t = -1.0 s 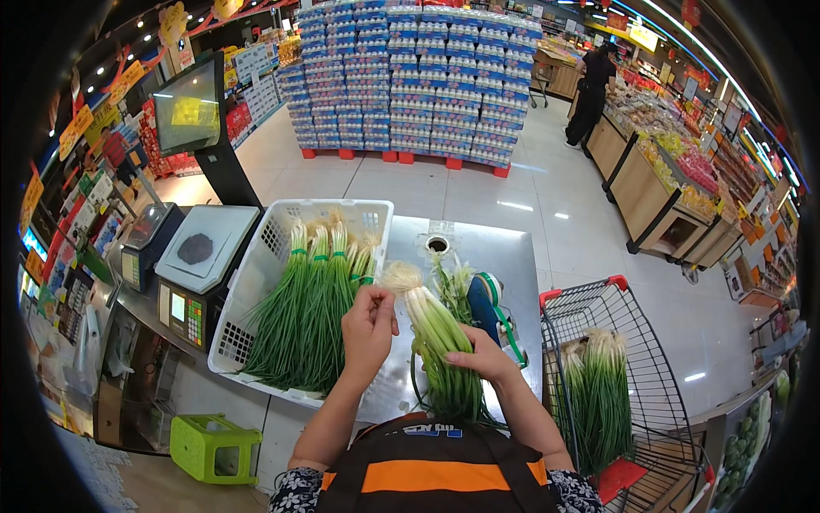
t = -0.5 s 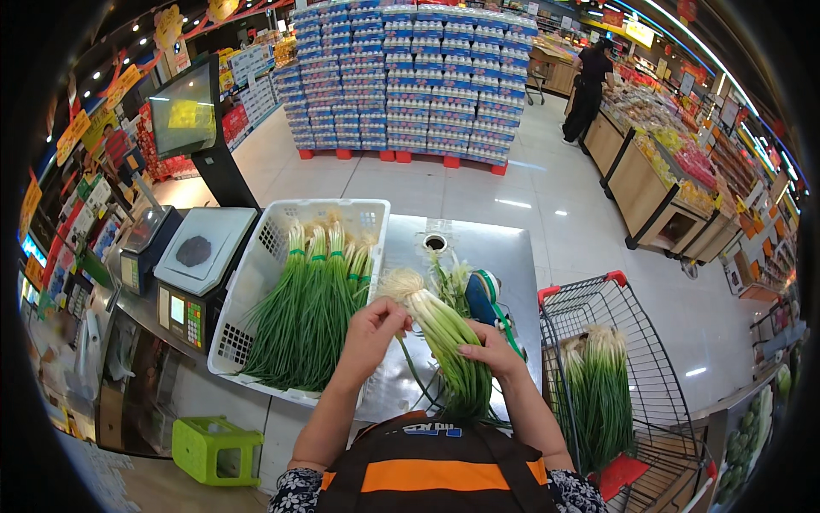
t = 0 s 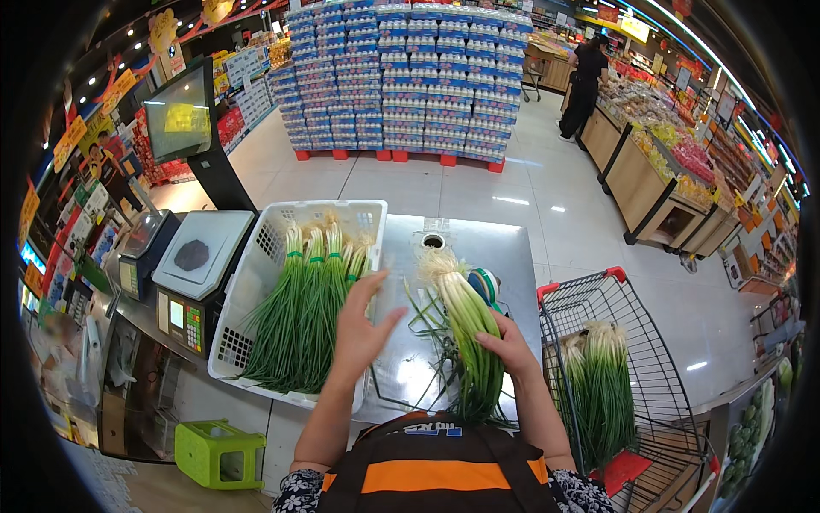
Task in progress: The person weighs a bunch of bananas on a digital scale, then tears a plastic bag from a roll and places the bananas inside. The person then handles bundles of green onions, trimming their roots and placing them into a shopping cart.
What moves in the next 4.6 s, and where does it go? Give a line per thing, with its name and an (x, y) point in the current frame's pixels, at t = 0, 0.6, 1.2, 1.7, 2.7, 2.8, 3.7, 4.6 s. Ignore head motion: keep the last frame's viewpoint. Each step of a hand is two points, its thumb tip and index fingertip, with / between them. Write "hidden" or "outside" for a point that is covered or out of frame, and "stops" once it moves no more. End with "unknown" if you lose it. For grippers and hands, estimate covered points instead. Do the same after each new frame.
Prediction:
untied bunch of green onions: (471, 328) (453, 338) (457, 343) (454, 346) (475, 369) (475, 369) (477, 352) (487, 349)
left hand: (397, 303)/(383, 281) (422, 308)/(415, 307) (411, 307)/(407, 293) (382, 283)/(381, 280) (429, 320)/(426, 312) (429, 320)/(425, 313) (457, 334)/(446, 336) (412, 308)/(411, 314)
right hand: (477, 336)/(467, 314) (451, 361)/(453, 323) (459, 365)/(460, 329) (456, 372)/(458, 334) (467, 366)/(449, 342) (468, 366)/(449, 343) (492, 355)/(477, 336) (498, 362)/(487, 338)

